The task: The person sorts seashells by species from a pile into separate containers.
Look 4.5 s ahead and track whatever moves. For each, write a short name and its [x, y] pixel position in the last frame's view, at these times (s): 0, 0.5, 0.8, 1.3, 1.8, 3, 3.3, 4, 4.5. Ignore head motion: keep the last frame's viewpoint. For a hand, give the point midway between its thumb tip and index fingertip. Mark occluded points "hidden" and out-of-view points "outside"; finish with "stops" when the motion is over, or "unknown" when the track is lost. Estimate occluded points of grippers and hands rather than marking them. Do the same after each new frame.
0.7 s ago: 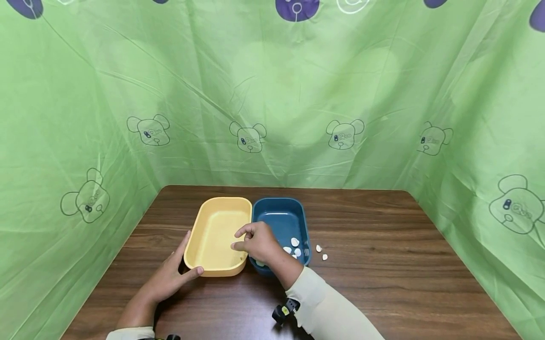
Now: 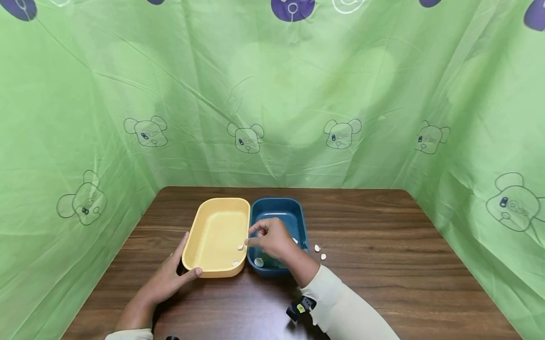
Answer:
right hand: [244, 241] [263, 239] [280, 234] [305, 237] [321, 243] [321, 250] [320, 255] [322, 261] [321, 260]

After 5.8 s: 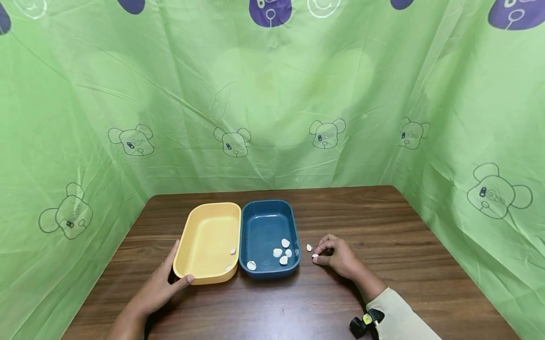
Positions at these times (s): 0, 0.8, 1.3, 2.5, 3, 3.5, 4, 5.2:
tiny white seashell: [315, 256] [316, 248] [313, 231] [276, 224] [251, 234] [236, 241] hidden [201, 254]
right hand: [314, 261] [315, 253] [312, 235] [273, 228] [248, 239] [230, 247] [227, 248] [247, 241]

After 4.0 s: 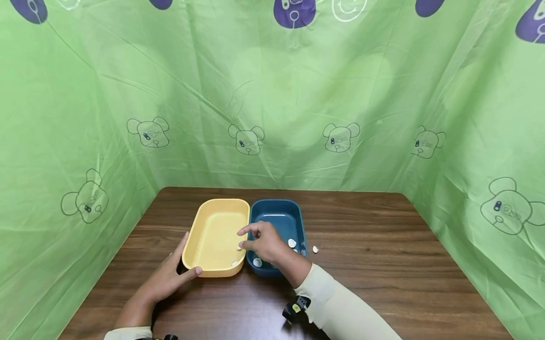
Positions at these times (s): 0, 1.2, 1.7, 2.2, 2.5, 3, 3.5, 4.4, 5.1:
right hand: [236, 243] [256, 238] [272, 236] [289, 236] [298, 237] [315, 238] [316, 243] [317, 253] [315, 254]

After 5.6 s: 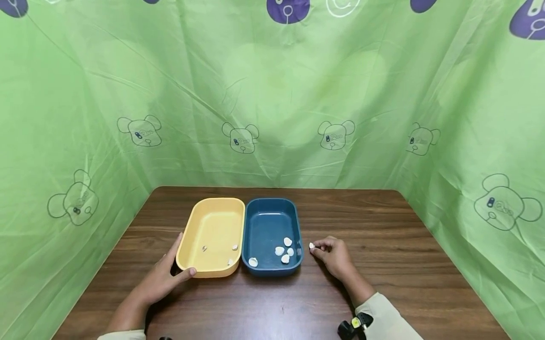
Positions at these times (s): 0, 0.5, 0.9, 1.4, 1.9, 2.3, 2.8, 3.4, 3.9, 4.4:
small white seashell: [312, 246] [313, 242] [313, 240] [319, 228] [314, 223] [307, 218] [286, 215] [263, 217] [246, 224] [236, 231]
right hand: [311, 251] [312, 248] [312, 245] [319, 234] [313, 227] [306, 221] [284, 218] [261, 220] [243, 227] [233, 233]

